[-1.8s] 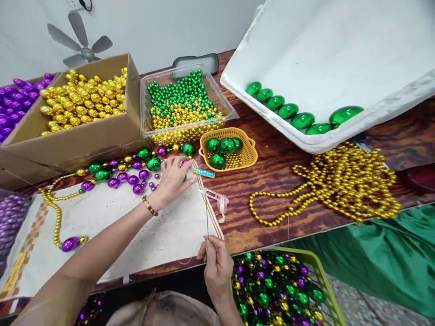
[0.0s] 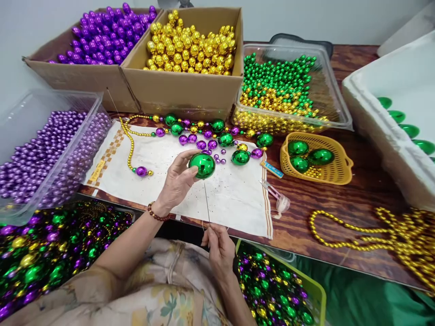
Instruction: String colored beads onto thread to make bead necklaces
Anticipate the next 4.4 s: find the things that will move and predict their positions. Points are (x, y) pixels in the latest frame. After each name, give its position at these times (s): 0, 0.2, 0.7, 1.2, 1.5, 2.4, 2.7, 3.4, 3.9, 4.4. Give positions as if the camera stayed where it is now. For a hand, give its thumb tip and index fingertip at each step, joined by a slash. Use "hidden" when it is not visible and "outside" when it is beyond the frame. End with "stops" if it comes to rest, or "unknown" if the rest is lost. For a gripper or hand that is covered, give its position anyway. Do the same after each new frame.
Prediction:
long needle with thread: (207, 203) (206, 203) (207, 203) (212, 205) (217, 194) (236, 180) (230, 181) (213, 187) (216, 197) (237, 205)
large green bead: (202, 166) (202, 167) (204, 168) (216, 183) (219, 193) (235, 194) (232, 197) (217, 200) (216, 190) (216, 210)
small purple bead: hidden hidden hidden hidden hidden hidden (224, 154) (208, 162) (217, 176) hidden
left hand: (198, 166)/(199, 153) (198, 166)/(198, 154) (200, 165)/(203, 154) (212, 187)/(213, 168) (214, 203)/(218, 179) (218, 161)/(219, 163) (223, 157)/(222, 155) (208, 159)/(204, 158) (218, 169)/(218, 167) (239, 203)/(237, 207)
right hand: (210, 229)/(204, 228) (209, 228)/(204, 226) (210, 228)/(205, 226) (210, 222)/(204, 218) (211, 216)/(206, 214) (235, 206)/(231, 211) (234, 210)/(230, 216) (223, 215)/(220, 222) (216, 205)/(214, 212) (252, 187)/(248, 191)

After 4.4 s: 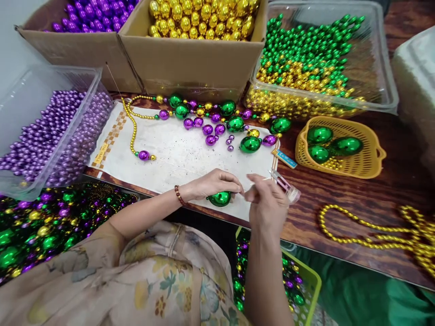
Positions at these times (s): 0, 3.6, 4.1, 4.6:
long needle with thread: (243, 193) (212, 162) hidden hidden
large green bead: (220, 197) (161, 153) stops
left hand: (246, 191)/(243, 195) (157, 81)/(161, 77) (177, 55)/(181, 52) (187, 14)/(198, 10)
right hand: (262, 175)/(256, 179) (215, 174)/(213, 180) unknown

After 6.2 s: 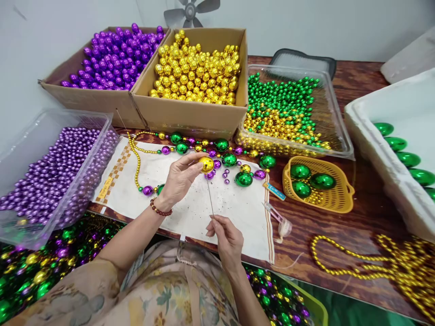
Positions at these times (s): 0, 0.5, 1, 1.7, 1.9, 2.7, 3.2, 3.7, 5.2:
long needle with thread: (210, 197) (212, 196) (215, 195) (232, 189) (241, 192) (252, 198) (248, 198) (247, 196) (227, 197)
medium gold bead: (206, 165) (212, 171) (217, 176) (231, 200) (240, 204) (249, 215) (247, 215) (246, 214) (232, 216)
left hand: (205, 164)/(206, 155) (210, 172)/(212, 161) (213, 178)/(216, 165) (231, 200)/(231, 191) (228, 190)/(229, 185) (256, 173)/(254, 173) (242, 159)/(240, 162) (242, 163)/(240, 164) (228, 172)/(231, 169)
right hand: (214, 221)/(209, 218) (214, 215)/(208, 213) (216, 210)/(209, 209) (227, 209)/(224, 210) (238, 213)/(235, 215) (247, 224)/(243, 226) (248, 225)/(242, 227) (248, 225)/(242, 227) (236, 229)/(231, 232)

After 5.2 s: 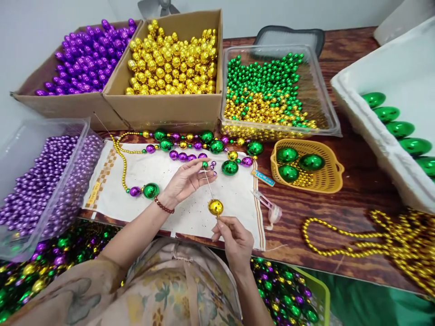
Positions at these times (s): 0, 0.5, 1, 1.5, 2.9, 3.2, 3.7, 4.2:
long needle with thread: (210, 189) (208, 191) (205, 188) (206, 193) (201, 185) (196, 185) (198, 185) (205, 187)
medium gold bead: (215, 207) (213, 206) (210, 203) (205, 195) (205, 206) (201, 205) (201, 204) (203, 199)
small green bead: (205, 165) (198, 164) (197, 167) (206, 185) (204, 197) (200, 196) (199, 195) (205, 191)
medium purple bead: (202, 157) (202, 157) (202, 157) (202, 157) (189, 165) (187, 159) (190, 164) (203, 178)
left hand: (204, 164)/(209, 160) (198, 165)/(201, 159) (197, 168)/(199, 160) (206, 186)/(208, 180) (190, 174)/(190, 156) (185, 163)/(187, 149) (188, 166)/(190, 152) (201, 185)/(203, 166)
right hand: (219, 221)/(216, 224) (217, 218)/(216, 222) (213, 214)/(211, 217) (204, 205)/(204, 207) (206, 215)/(203, 218) (204, 215)/(200, 218) (203, 213)/(200, 216) (203, 206)/(200, 209)

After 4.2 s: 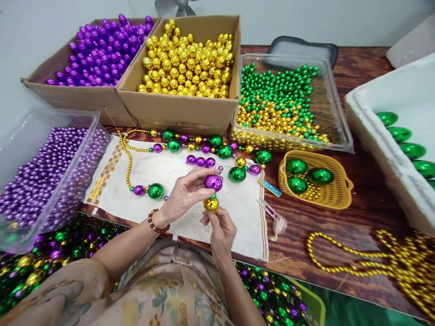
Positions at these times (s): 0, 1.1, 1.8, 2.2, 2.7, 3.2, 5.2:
long needle with thread: (213, 192) (244, 204) (257, 195) (241, 196) (228, 196) (223, 193) hidden
medium gold bead: (211, 204) (234, 214) (246, 208) (237, 211) (229, 210) (219, 201) hidden
small green bead: (213, 196) hidden (246, 197) (236, 198) (226, 197) (220, 190) hidden
medium purple bead: (213, 183) (247, 199) (261, 185) (243, 186) (226, 185) (226, 180) hidden
small gold bead: hidden hidden (310, 138) (256, 163) (234, 164) (233, 173) (207, 208)
left hand: (214, 191)/(217, 171) (274, 127)/(278, 127) (290, 133)/(290, 133) (242, 157)/(250, 156) (228, 157)/(227, 159) (231, 168)/(232, 164) (206, 207)/(205, 207)
right hand: (210, 211)/(206, 214) (250, 216)/(244, 222) (260, 219)/(254, 221) (249, 228)/(242, 232) (236, 227)/(231, 232) (223, 216)/(218, 221) unknown

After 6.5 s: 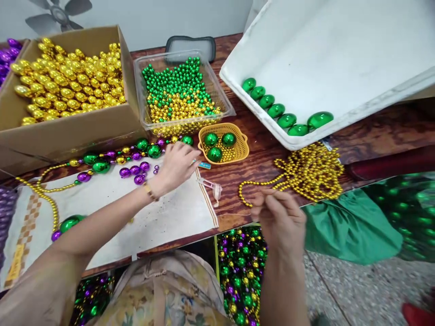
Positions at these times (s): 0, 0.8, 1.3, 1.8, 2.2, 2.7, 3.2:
long needle with thread: hidden (202, 187) (179, 186) (166, 194) (158, 198) stops
large green bead: (215, 154) (186, 169) (153, 184) (139, 179) (127, 165) (125, 170) (129, 179)
left hand: (199, 164)/(197, 158) (191, 180)/(185, 156) (160, 198)/(151, 174) (143, 189)/(134, 166) (117, 169)/(120, 149) (114, 173)/(120, 154) (124, 185)/(123, 162)
right hand: (267, 199)/(266, 194) (209, 199)/(207, 195) (174, 208)/(177, 205) (168, 218)/(168, 218) (162, 221)/(162, 222) (161, 221)/(160, 223) (158, 218)/(158, 219)

